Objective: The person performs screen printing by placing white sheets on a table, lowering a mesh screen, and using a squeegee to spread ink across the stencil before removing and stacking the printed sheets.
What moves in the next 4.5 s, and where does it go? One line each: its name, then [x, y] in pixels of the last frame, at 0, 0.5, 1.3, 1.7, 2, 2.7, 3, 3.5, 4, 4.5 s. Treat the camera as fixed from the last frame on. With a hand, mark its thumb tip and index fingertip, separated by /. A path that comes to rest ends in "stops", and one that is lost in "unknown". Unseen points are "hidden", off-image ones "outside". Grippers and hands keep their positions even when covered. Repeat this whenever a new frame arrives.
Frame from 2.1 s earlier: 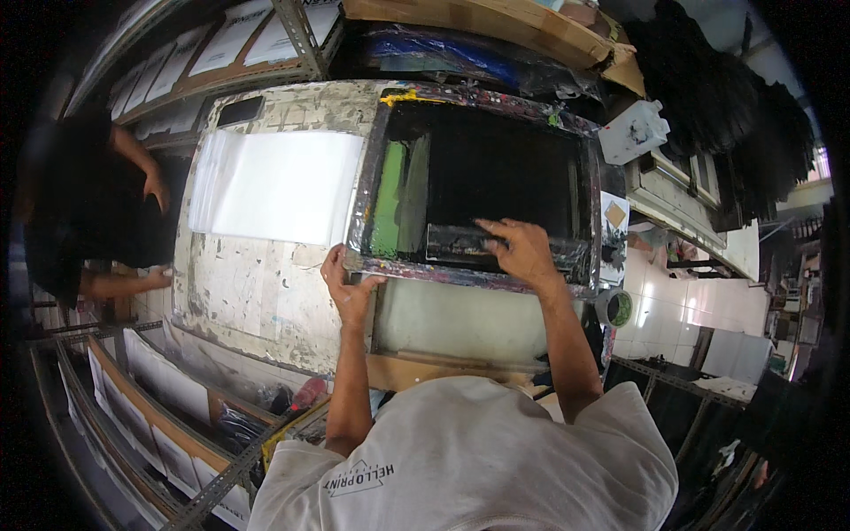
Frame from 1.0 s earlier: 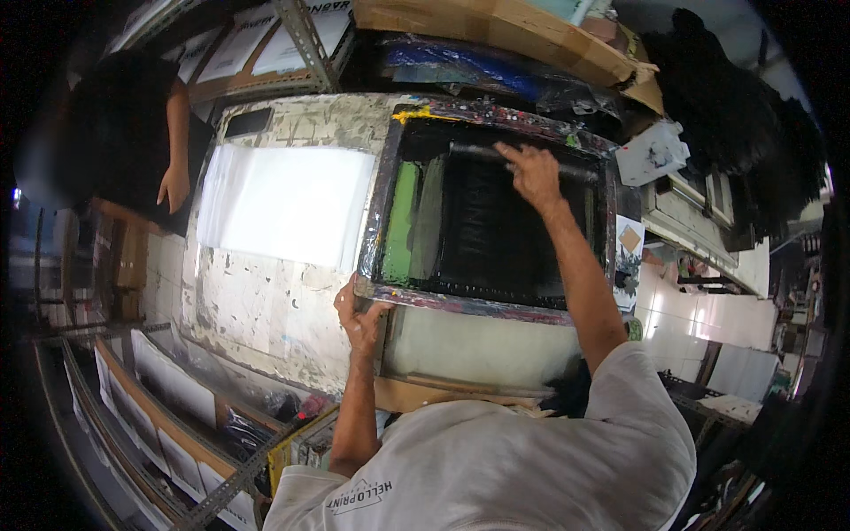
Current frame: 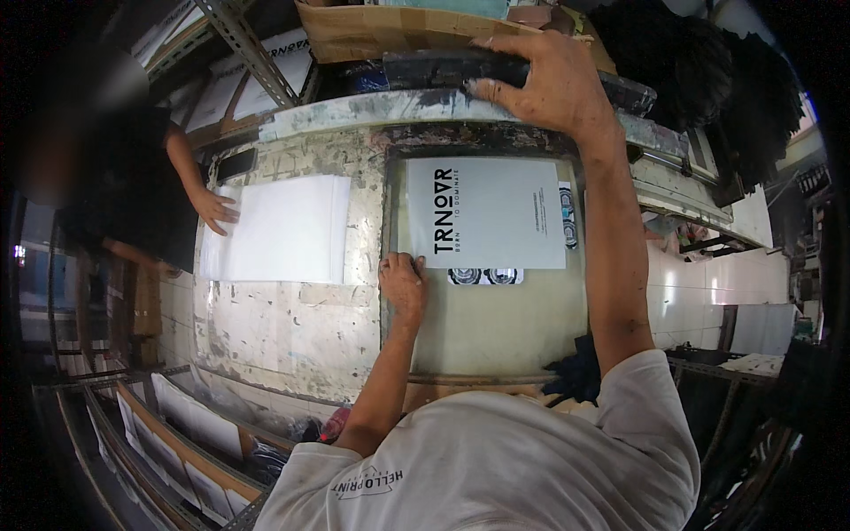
paint-stained screen printing frame: [478, 122] [459, 112] [445, 101] [462, 96] [459, 100] [478, 101] [474, 103] [454, 164] [462, 209] [460, 209]
ink-covered squeegee: [518, 77] [512, 49] [516, 45] [527, 44] [517, 41] [518, 47] [518, 46] [507, 141] [492, 267] [486, 152]
white sheet: [486, 214] [421, 209] [131, 323] [131, 323] [131, 323] hidden hidden hidden hidden hidden
white sheet: [282, 228] [282, 228] [279, 231] [311, 221] [385, 229] [484, 214] [483, 214] [466, 245] stops
left hand: [418, 258]/[407, 258] [353, 254]/[351, 256] [325, 267]/[315, 260] [356, 249]/[347, 235] [421, 259]/[414, 234] [519, 259]/[524, 235] [518, 261]/[523, 237] [362, 229]/[300, 211] [385, 307]/[349, 285] [390, 313]/[351, 288]
right hand: [478, 93]/[487, 50] [478, 59]/[494, 27] [491, 57]/[504, 20] [497, 54]/[504, 17] [484, 53]/[498, 21] [472, 47]/[491, 31] [471, 48]/[485, 29] [482, 165]/[489, 116] [484, 279]/[469, 244] [479, 164]/[465, 130]

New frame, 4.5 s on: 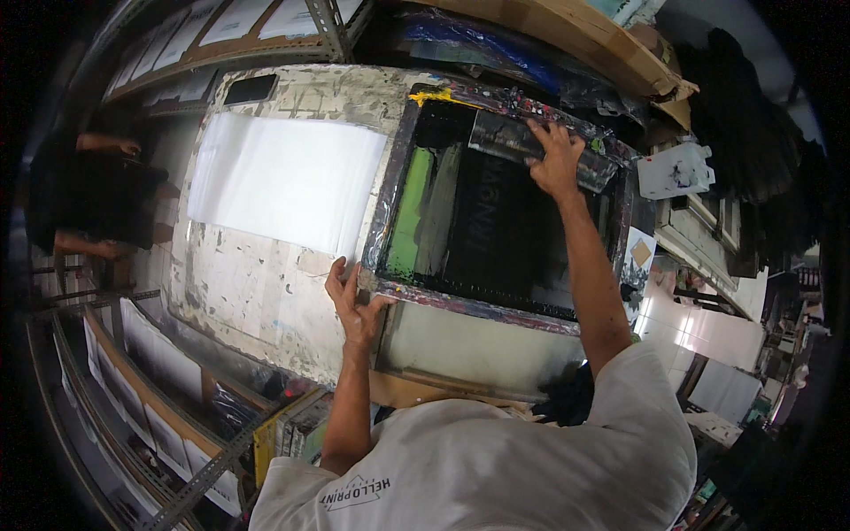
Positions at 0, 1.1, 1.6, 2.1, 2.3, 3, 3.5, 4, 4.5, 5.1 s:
paint-stained screen printing frame: [502, 206] [535, 210] [584, 153] [607, 138] [598, 128] [567, 97] [559, 89] [571, 95] [601, 120] [588, 120]
ink-covered squeegee: [542, 151] [571, 259] [641, 128] [662, 100] [657, 94] [659, 76] [648, 67] [656, 68] [686, 98] [751, 160]
white sheet: [506, 254] [506, 254] [506, 254] [533, 224] [532, 225] [308, 193] [308, 193] hidden hidden hidden
white sheet: [290, 179] [290, 179] [290, 179] [290, 179] [290, 179] [285, 182] [281, 184] [385, 218] [529, 208] [531, 225]
left hand: [397, 299]/[359, 263] [386, 231]/[341, 198] [437, 237]/[417, 231] [438, 248]/[432, 246] [441, 237]/[437, 237] [260, 248]/[245, 250] [328, 225]/[324, 224] [423, 249]/[417, 223] [539, 259]/[549, 232] [548, 277]/[554, 251]
right hand: [530, 161]/[528, 121] [534, 275]/[557, 229] [587, 131]/[613, 82] [611, 82]/[630, 46] [611, 84]/[629, 48] [625, 73]/[642, 36] [620, 72]/[637, 36] [625, 66]/[637, 29] [627, 60]/[644, 37] [624, 60]/[643, 40]

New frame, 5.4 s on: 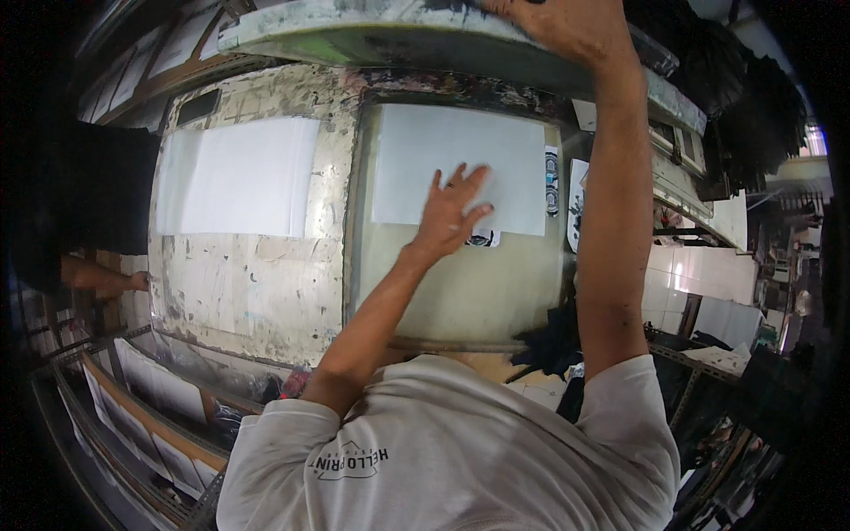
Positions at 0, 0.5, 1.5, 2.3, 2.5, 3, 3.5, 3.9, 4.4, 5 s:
paint-stained screen printing frame: [465, 46] [431, 160] [432, 159] [428, 143] [427, 110] [456, 48] [449, 30] [428, 28] [429, 28] [436, 28]
ink-covered squeegee: [644, 42] [466, 206] [470, 83] [478, 196] [500, 98] [525, 5] outside outside stops
white sheet: [460, 170] [460, 170] [460, 170] [460, 170] [460, 170] [462, 167] [349, 160] [256, 201] [256, 201] hidden
left hand: [479, 206]/[474, 167] [342, 254]/[302, 223] [356, 270]/[310, 243] [315, 219]/[265, 200] [321, 180]/[294, 169] [381, 208]/[377, 208] [259, 220]/[257, 221] [190, 276]/[187, 280] [290, 206]/[276, 195] [281, 195]/[278, 189]
right hand: [470, 3]/outside [456, 210]/[447, 179] [459, 85]/[447, 59] [462, 228]/[459, 173] [474, 139]/[479, 69] [486, 21]/outside [501, 3]/outside [490, 5]/outside [494, 1]/outside [497, 0]/outside

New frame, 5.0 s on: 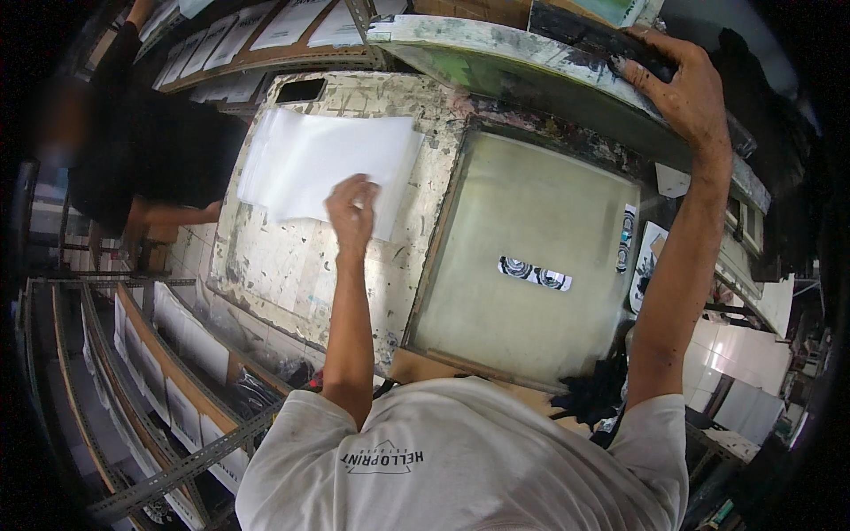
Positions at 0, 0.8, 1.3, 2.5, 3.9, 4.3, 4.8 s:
paint-stained screen printing frame: [564, 80] [592, 100] [587, 101] [526, 202] [554, 169] [594, 112] [588, 106]
ink-covered squeegee: [635, 60] [675, 91] [672, 92] [560, 190] [608, 180] [646, 90] [646, 79]
white sheet: [339, 167] [552, 201] [552, 211] hidden [550, 247] [555, 213] [511, 185]
left hand: [380, 193]/[378, 187] [560, 253]/[576, 239] [565, 270]/[579, 250] [432, 283]/[395, 248] [421, 195]/[385, 176] [472, 238]/[466, 237] [405, 202]/[405, 202]
right hand: [622, 68]/[633, 34] [616, 59]/[633, 40] [613, 60]/[628, 41] [554, 196]/[553, 158] [578, 206]/[597, 146] [608, 80]/[629, 51] [611, 75]/[631, 48]

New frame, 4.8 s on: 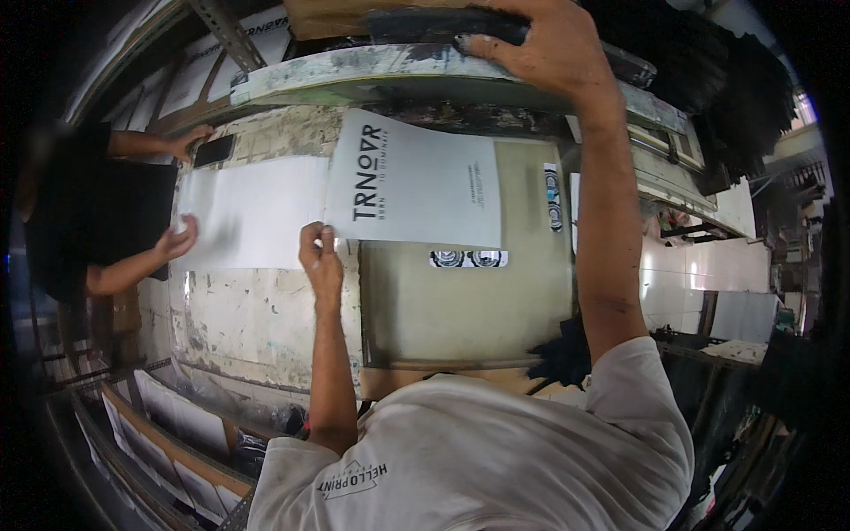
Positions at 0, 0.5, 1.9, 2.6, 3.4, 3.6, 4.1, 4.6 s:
paint-stained screen printing frame: [458, 82] [441, 80] [448, 76] [457, 80] [447, 188] stops
ink-covered squeegee: [511, 35] [507, 30] [512, 27] [542, 39] [481, 252] [474, 236] [471, 116] [473, 154]
white sheet: [418, 182] [265, 221] hidden hidden hidden hidden hidden hidden
white sheet: [252, 212] hidden [439, 182] [465, 193] hidden hidden hidden hidden
left hand: [326, 228]/[326, 228] [237, 276]/[220, 279] [478, 221]/[478, 191] [501, 239]/[502, 207] [376, 293]/[324, 267] [377, 295]/[326, 271] [378, 298]/[327, 273] [369, 296]/[327, 273]
right hand: [472, 43]/[490, 9] [482, 47]/[498, 8] [470, 30]/[488, 6] [469, 39]/[482, 12] [465, 253]/[453, 226] [465, 249]/[452, 210] [458, 128]/[446, 94] [463, 157]/[442, 141]

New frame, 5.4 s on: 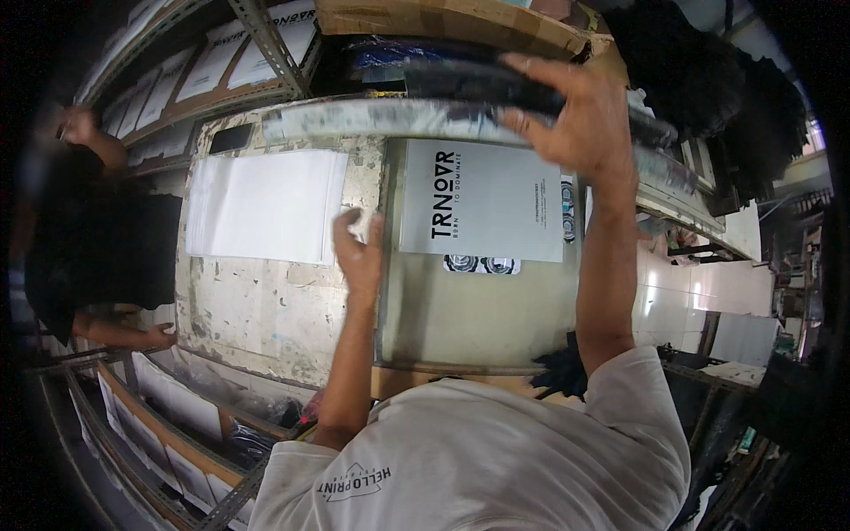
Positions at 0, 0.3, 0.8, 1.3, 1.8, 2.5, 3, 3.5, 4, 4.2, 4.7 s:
paint-stained screen printing frame: [478, 126] [492, 93] [462, 182] [463, 192] [463, 194] [462, 193] [462, 192] [465, 190] [467, 163] [477, 130] [484, 103]
ink-covered squeegee: [538, 93] [553, 52] [504, 230] [490, 119] [493, 212] [487, 242] [494, 121] [496, 184] [518, 171] [540, 97] [540, 61]
left hand: [378, 218]/[357, 211] [416, 246]/[399, 242] [361, 257]/[319, 228] [384, 292]/[342, 268] [380, 289]/[340, 265] [378, 290]/[344, 265] [382, 295]/[343, 270] [371, 289]/[341, 266] [342, 218]/[304, 203] [399, 232]/[381, 229] [401, 230]/[399, 229]
right hand: [504, 121]/[508, 62] [511, 64]/[526, 24] [504, 235]/[497, 205] [481, 123]/[475, 109] [480, 217]/[471, 203] [480, 253]/[466, 213] [480, 126]/[469, 97] [487, 187]/[468, 166] [500, 208]/[503, 144] [504, 123]/[509, 66] [514, 72]/[526, 33]

